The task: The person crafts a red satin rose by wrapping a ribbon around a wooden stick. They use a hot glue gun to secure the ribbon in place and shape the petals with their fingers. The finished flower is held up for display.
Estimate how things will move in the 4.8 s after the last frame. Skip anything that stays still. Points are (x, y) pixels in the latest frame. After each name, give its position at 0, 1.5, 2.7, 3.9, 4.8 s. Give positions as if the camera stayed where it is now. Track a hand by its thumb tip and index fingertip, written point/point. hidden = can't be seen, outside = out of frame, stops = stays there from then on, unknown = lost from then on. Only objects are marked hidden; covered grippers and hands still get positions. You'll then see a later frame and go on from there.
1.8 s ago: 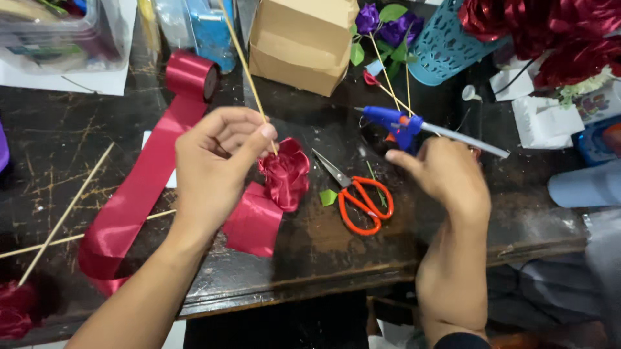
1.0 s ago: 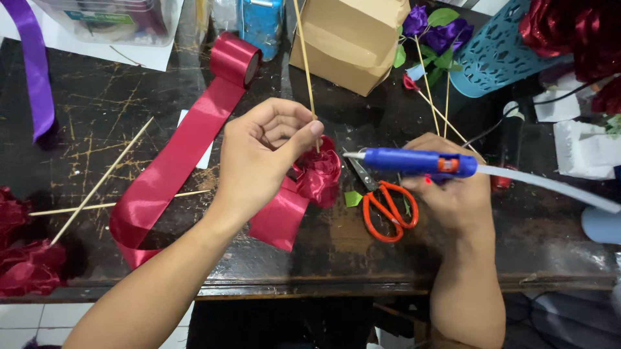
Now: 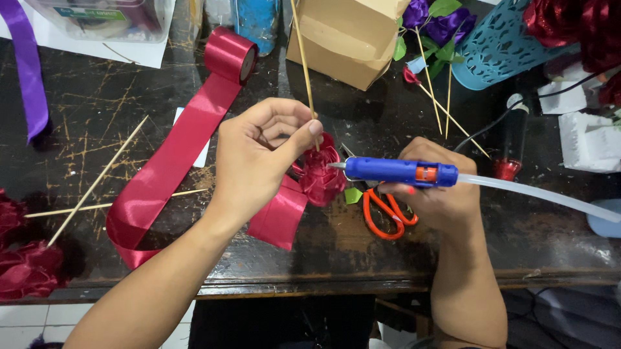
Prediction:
blue hot glue gun: (404, 173) (406, 172) (408, 170) (416, 114) (421, 119)
red satin rose on a wooden stick: (321, 174) (330, 173) (326, 177) (340, 171) (337, 172)
left hand: (320, 126)/(316, 118) (321, 133)/(320, 124) (316, 135)/(318, 128) (329, 141)/(330, 133) (364, 189)/(364, 147)
right hand: (376, 180)/(402, 182) (381, 187)/(400, 180) (385, 183)/(405, 183) (410, 124)/(405, 141) (421, 162)/(405, 167)

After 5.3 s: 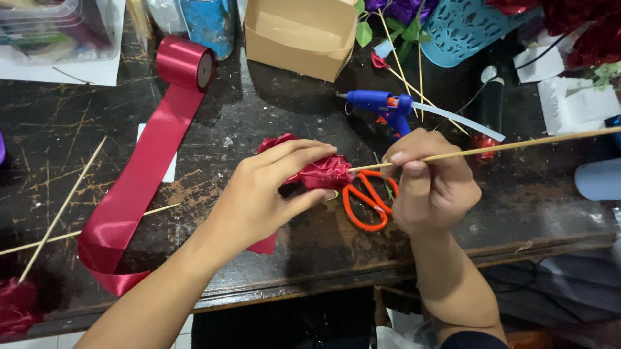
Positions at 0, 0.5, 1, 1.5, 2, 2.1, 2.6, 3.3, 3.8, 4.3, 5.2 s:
red satin rose on a wooden stick: (324, 173) (325, 177) (325, 181) (320, 183) (318, 166) (319, 165) (327, 173) (324, 188) (317, 193) (318, 196) (320, 176)
left hand: (333, 196)/(333, 152) (338, 198)/(336, 158) (335, 196)/(338, 169) (330, 193)/(333, 177) (313, 171)/(314, 145) (315, 170)/(311, 142) (321, 177)/(322, 167) (324, 190)/(302, 170) (310, 197)/(310, 177) (311, 203)/(310, 167) (320, 181)/(303, 155)
right hand: (414, 158)/(398, 159) (403, 168)/(387, 166) (409, 166)/(390, 165) (398, 169)/(380, 168) (337, 172)/(345, 151) (336, 169)/(344, 150) (338, 169)/(344, 163) (333, 185)/(339, 180) (325, 194)/(326, 190) (323, 197)/(323, 191) (327, 182)/(329, 174)

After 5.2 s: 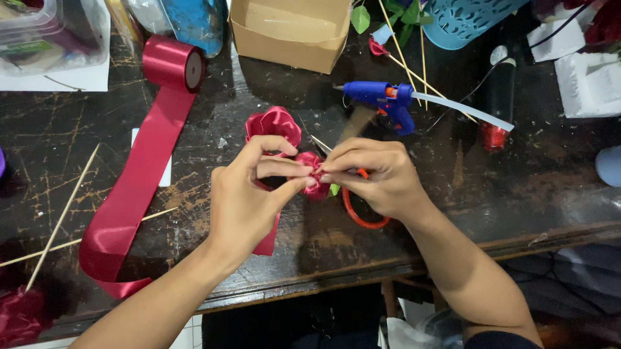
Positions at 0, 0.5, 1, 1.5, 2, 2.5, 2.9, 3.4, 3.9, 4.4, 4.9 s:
red satin rose on a wooden stick: (313, 176) (314, 178) (308, 177) (309, 175) (308, 177) (310, 179) (309, 176) (309, 175) (309, 176) (306, 168) (304, 168)
left hand: (314, 181)/(294, 155) (318, 184)/(306, 149) (304, 185)/(302, 141) (306, 178)/(299, 134) (308, 184)/(310, 142) (310, 181)/(305, 134) (312, 182)/(309, 137) (307, 180)/(308, 145) (312, 178)/(309, 160) (307, 171)/(292, 158) (308, 173)/(292, 167)
right hand: (321, 181)/(323, 173) (323, 182)/(325, 176) (314, 175)/(314, 173) (318, 172)/(314, 164) (315, 178)/(314, 179) (314, 174)/(311, 175) (315, 174)/(316, 171) (313, 170)/(311, 169) (314, 171)/(310, 172) (314, 165)/(317, 160) (315, 168)/(312, 167)

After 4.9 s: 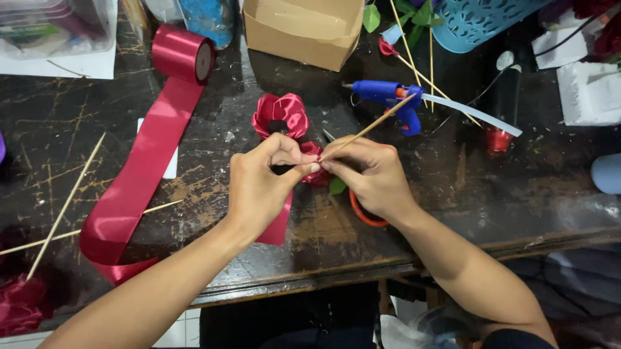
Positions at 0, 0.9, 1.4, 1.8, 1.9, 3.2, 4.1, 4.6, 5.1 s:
red satin rose on a wooden stick: (313, 164) (313, 158) (350, 117) (378, 104) (346, 158) (328, 162) (327, 162) (305, 167) (309, 166)
left hand: (317, 169)/(302, 163) (318, 164)/(300, 151) (325, 180)/(300, 161) (257, 149)/(288, 132) (269, 155)/(300, 127) (264, 170)/(266, 164) (192, 170)/(209, 164) (276, 164)/(254, 158) (284, 176)/(262, 159)
right hand: (324, 164)/(322, 163) (324, 155)/(332, 138) (350, 182)/(351, 171) (406, 123)/(395, 124) (319, 156)/(335, 123) (324, 151)/(322, 129) (320, 145)/(326, 127) (312, 137)/(316, 130) (314, 143)/(318, 132)

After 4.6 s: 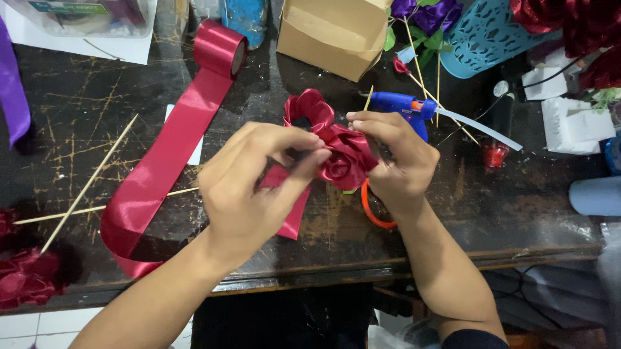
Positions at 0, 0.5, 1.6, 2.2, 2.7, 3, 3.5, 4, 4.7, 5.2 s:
red satin rose on a wooden stick: (345, 157) (349, 157) (336, 164) (348, 160) (347, 165) (339, 181) (315, 187) (317, 162) (315, 165) (314, 167)
left hand: (328, 150)/(313, 141) (333, 162)/(318, 143) (302, 142)/(300, 154) (317, 154)/(307, 139) (304, 145)/(311, 138) (298, 132)/(297, 143) (333, 163)/(332, 162) (318, 178)/(321, 144) (311, 175)/(315, 160) (313, 172)/(310, 152)
right hand: (346, 134)/(353, 128) (349, 139)/(354, 129) (348, 135)/(349, 133) (343, 155)/(343, 133) (344, 157)/(340, 137) (347, 134)/(343, 135) (351, 145)/(378, 151) (338, 157)/(333, 149) (321, 164)/(319, 166) (318, 162)/(315, 164)

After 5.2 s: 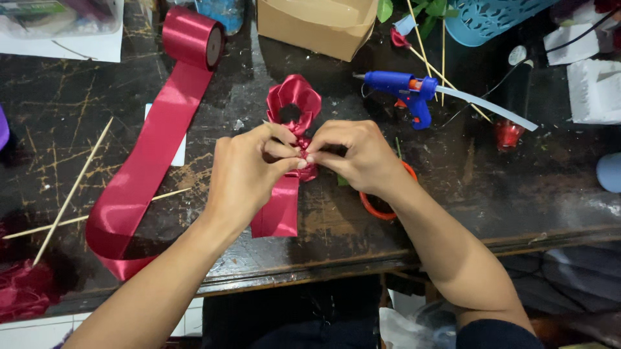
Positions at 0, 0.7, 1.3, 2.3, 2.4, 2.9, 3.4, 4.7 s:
red satin rose on a wooden stick: (304, 161) (307, 161) (314, 148) (489, 91) (445, 87) outside (261, 237) (333, 146)
ring of red satin petals: (294, 103) (294, 103) (294, 103) (328, 150) (329, 165) (309, 133) (288, 205) (323, 156)
left hand: (303, 166)/(298, 144) (307, 166)/(305, 133) (261, 104)/(246, 99) (332, 150)/(339, 123) (341, 159)/(351, 141) (319, 124)/(323, 127) (283, 108)/(317, 100) (358, 182)/(335, 97)
right hand: (307, 155)/(304, 158) (313, 154)/(310, 152) (388, 152)/(363, 162) (396, 119)/(447, 92) (371, 129)/(390, 124) (320, 156)/(309, 131) (369, 102)/(360, 98) (414, 117)/(397, 118)

